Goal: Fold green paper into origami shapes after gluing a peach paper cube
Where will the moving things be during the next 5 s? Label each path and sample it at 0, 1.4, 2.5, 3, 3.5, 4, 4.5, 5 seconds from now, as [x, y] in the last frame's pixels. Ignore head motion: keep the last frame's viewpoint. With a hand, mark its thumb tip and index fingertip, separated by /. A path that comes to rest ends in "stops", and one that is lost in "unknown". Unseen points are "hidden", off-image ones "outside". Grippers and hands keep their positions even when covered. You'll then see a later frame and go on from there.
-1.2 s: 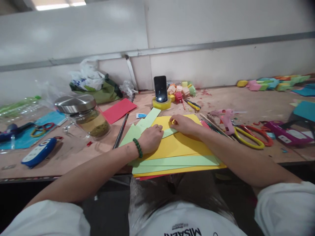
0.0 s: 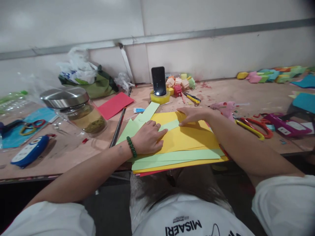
light green origami paper: [169, 126] [163, 129] [160, 130] [167, 129] [160, 125] [153, 122] [155, 122] [155, 127]
left hand: [161, 140]/[166, 132] [154, 140]/[154, 142] unknown
right hand: [179, 125]/[174, 111] [165, 131]/[172, 127] [161, 134]/[166, 132] [165, 132]/[167, 127] [158, 117]/[164, 117] [157, 121]/[160, 115] [158, 119]/[160, 117] [160, 118]/[161, 112]

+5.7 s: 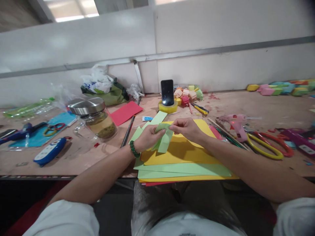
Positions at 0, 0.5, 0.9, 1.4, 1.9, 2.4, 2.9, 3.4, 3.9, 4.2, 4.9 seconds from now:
light green origami paper: [165, 137] [166, 138] [165, 139] [172, 141] [169, 139] [169, 137] [168, 137] [169, 138] stops
left hand: [169, 132]/[164, 137] [169, 134]/[165, 138] [168, 135]/[165, 139] [168, 147]/[174, 147] [170, 160]/[173, 154] [176, 169]/[173, 158] [173, 170]/[172, 159] [173, 170]/[173, 159] [173, 172]/[172, 160] [172, 173]/[171, 160] [169, 178]/[173, 166]
right hand: [167, 127]/[172, 131] [167, 127]/[172, 131] [167, 128]/[172, 131] [172, 134]/[175, 135] [172, 135]/[177, 132] [171, 135]/[177, 130] [175, 141]/[175, 130] [179, 133]/[179, 127] [176, 140]/[174, 122] [178, 135]/[176, 121] [176, 141]/[173, 119]

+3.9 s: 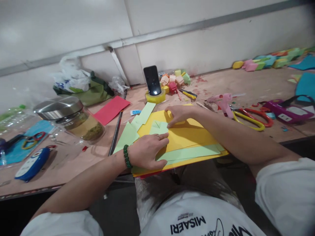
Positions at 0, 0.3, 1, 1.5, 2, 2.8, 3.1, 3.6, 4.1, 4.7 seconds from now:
left hand: [166, 162]/[164, 150] [166, 162]/[164, 150] [162, 168]/[165, 156] [161, 166]/[165, 155] [160, 168]/[165, 154] [157, 166]/[165, 154] [158, 161]/[165, 153] [160, 167]/[161, 156] [155, 129]/[153, 121] [156, 124]/[158, 118]
right hand: [167, 129]/[164, 112] [168, 124]/[165, 111] [166, 131]/[162, 109] [169, 125]/[164, 107] [166, 133]/[160, 110] [167, 128]/[160, 109] [170, 119]/[163, 114] [160, 130]/[156, 117] [167, 130]/[159, 120] [161, 116]/[154, 112]

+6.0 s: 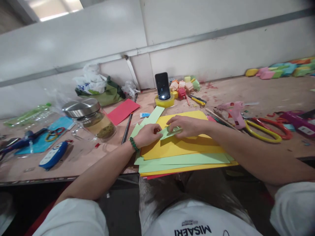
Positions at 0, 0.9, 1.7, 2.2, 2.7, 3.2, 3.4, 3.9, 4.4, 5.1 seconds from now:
left hand: [162, 134]/[161, 134] [161, 142]/[165, 146] [164, 135]/[165, 132] [164, 131]/[168, 131] [167, 139]/[172, 135] [173, 147]/[169, 135] [169, 141]/[166, 133] [161, 140]/[166, 140] [164, 138]/[163, 140] [165, 139]/[169, 140]
right hand: [175, 137]/[171, 135] [173, 134]/[168, 117] [175, 128]/[172, 129] [178, 121]/[174, 125] [181, 130]/[174, 135] [178, 128]/[174, 130] [178, 128]/[176, 129] [185, 136]/[171, 135] [177, 133]/[179, 135] [172, 136]/[176, 126]

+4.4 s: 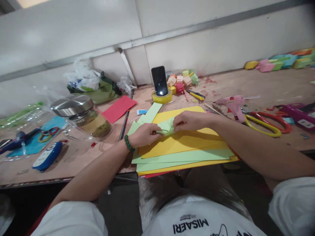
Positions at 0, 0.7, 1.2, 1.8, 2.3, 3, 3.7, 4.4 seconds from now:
left hand: [162, 135]/[161, 138] [162, 136]/[167, 137] [155, 143]/[153, 146] [164, 136]/[162, 136] [159, 133]/[161, 135] [163, 133]/[160, 128] [162, 137]/[165, 129] [159, 132]/[157, 135]
right hand: [175, 130]/[177, 132] [170, 133]/[174, 123] [180, 130]/[180, 121] [170, 126]/[172, 129] [181, 130]/[174, 129] [171, 134]/[175, 124] [175, 124]/[173, 129] [175, 130]/[171, 131]

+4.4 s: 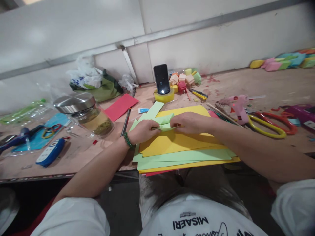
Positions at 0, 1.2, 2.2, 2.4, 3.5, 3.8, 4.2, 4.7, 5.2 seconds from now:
light green origami paper: [165, 123] [164, 124] [169, 103] [168, 108] [167, 110] [175, 125] [172, 117] [172, 109] [168, 117]
left hand: [160, 131]/[158, 134] [156, 134]/[153, 134] [165, 105]/[164, 95] [169, 105]/[165, 98] [159, 101]/[163, 106] [174, 114]/[171, 122] [166, 114]/[164, 115] [148, 95]/[150, 100] [167, 115]/[167, 115]
right hand: [177, 129]/[173, 130] [177, 129]/[177, 117] [178, 102]/[176, 92] [176, 104]/[173, 94] [183, 102]/[185, 102] [176, 120]/[168, 114] [173, 116]/[168, 110] [177, 111]/[175, 106] [172, 112]/[171, 98]

